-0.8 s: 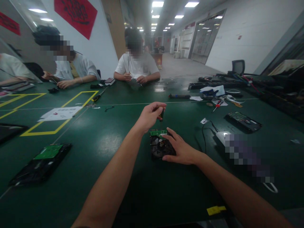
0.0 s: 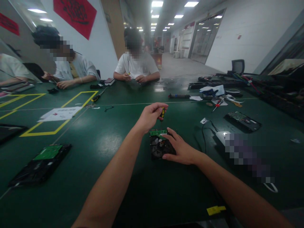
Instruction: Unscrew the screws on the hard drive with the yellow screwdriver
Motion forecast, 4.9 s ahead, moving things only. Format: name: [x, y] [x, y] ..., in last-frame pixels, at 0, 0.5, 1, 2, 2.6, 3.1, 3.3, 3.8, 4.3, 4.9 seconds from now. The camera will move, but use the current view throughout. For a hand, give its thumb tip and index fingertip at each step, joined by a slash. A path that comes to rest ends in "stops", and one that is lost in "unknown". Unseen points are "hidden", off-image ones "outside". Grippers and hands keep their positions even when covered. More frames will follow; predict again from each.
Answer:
yellow and black screwdriver: [162, 115] [161, 115] [161, 115] [174, 121] [186, 131] [182, 129] [180, 130] stops
hard drive with green circuit board: [161, 144] [161, 145] [161, 145] [161, 145] [161, 145] [160, 142] [160, 141] [153, 140] [151, 132] [151, 132]
left hand: [164, 108]/[168, 106] [163, 108]/[168, 107] [163, 108]/[168, 107] [176, 113]/[181, 112] [174, 115]/[174, 113] [181, 154]/[171, 135] [177, 151]/[170, 132] [150, 151]/[139, 132] [150, 146]/[148, 134] [156, 147]/[142, 133]
right hand: [164, 158]/[163, 135] [194, 129]/[207, 116] [209, 128]/[223, 119] [180, 132]/[183, 117] [181, 132]/[181, 131] [177, 130]/[180, 127] [176, 130]/[178, 123] [181, 128]/[178, 123] [178, 130]/[176, 129] [178, 131]/[177, 131]

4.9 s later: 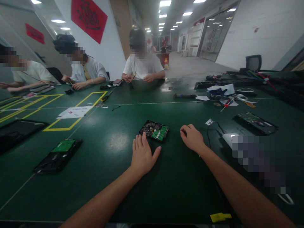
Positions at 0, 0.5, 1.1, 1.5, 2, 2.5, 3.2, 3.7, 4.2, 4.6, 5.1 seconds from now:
yellow and black screwdriver: [184, 132] [185, 132] [184, 132] [185, 130] [188, 130] [185, 133] [185, 134] [185, 135] [184, 136] [185, 135] [196, 123]
hard drive with green circuit board: [154, 131] [159, 127] [164, 126] [164, 126] [168, 127] [168, 127] [167, 130] stops
left hand: [158, 147]/[145, 132] [166, 141]/[156, 127] [165, 137]/[162, 126] [165, 137]/[162, 127] [167, 138]/[166, 128] [166, 138]/[166, 128] [164, 141]/[163, 131] [158, 143]/[161, 133] stops
right hand: [182, 131]/[181, 131] [182, 131]/[181, 131] [182, 130]/[182, 131] [182, 131]/[182, 131] [183, 128]/[183, 129] [179, 132]/[179, 132] [177, 132]/[177, 132] [176, 134]/[176, 135] [176, 135]/[175, 136] [182, 131]/[177, 130] [187, 125]/[195, 115]

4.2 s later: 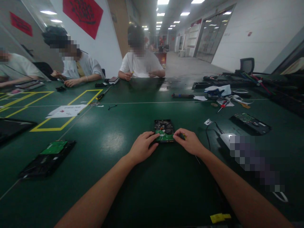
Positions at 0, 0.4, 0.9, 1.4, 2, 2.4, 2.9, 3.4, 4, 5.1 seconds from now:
yellow and black screwdriver: [183, 136] [184, 135] [196, 124] [190, 122] [189, 122] [189, 123] [188, 122] [188, 122] [187, 123] [187, 125]
right hand: [175, 135]/[175, 137] [181, 131]/[176, 130] [187, 126]/[195, 115] [187, 126]/[190, 113] [184, 127]/[192, 113] [184, 128]/[194, 115] [183, 128]/[193, 115] [183, 128]/[193, 115] [184, 128]/[191, 114] [183, 130]/[190, 115]

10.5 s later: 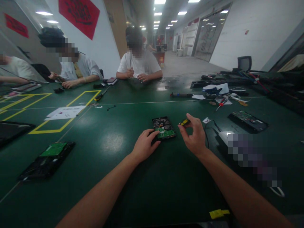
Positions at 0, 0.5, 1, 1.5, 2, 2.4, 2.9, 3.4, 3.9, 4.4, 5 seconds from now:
yellow and black screwdriver: [184, 123] [183, 123] [182, 122] [186, 122] [187, 122] [186, 122] [186, 123] [185, 122] [185, 122] [184, 122] [181, 116]
right hand: [181, 127]/[187, 114] [181, 127]/[186, 114] [181, 128]/[184, 114] [183, 127]/[189, 114] [183, 127]/[190, 113] [183, 127]/[189, 113] [182, 127]/[188, 113] [182, 127]/[188, 113] [182, 127]/[188, 111] [182, 128]/[188, 112] [180, 121]/[180, 108]

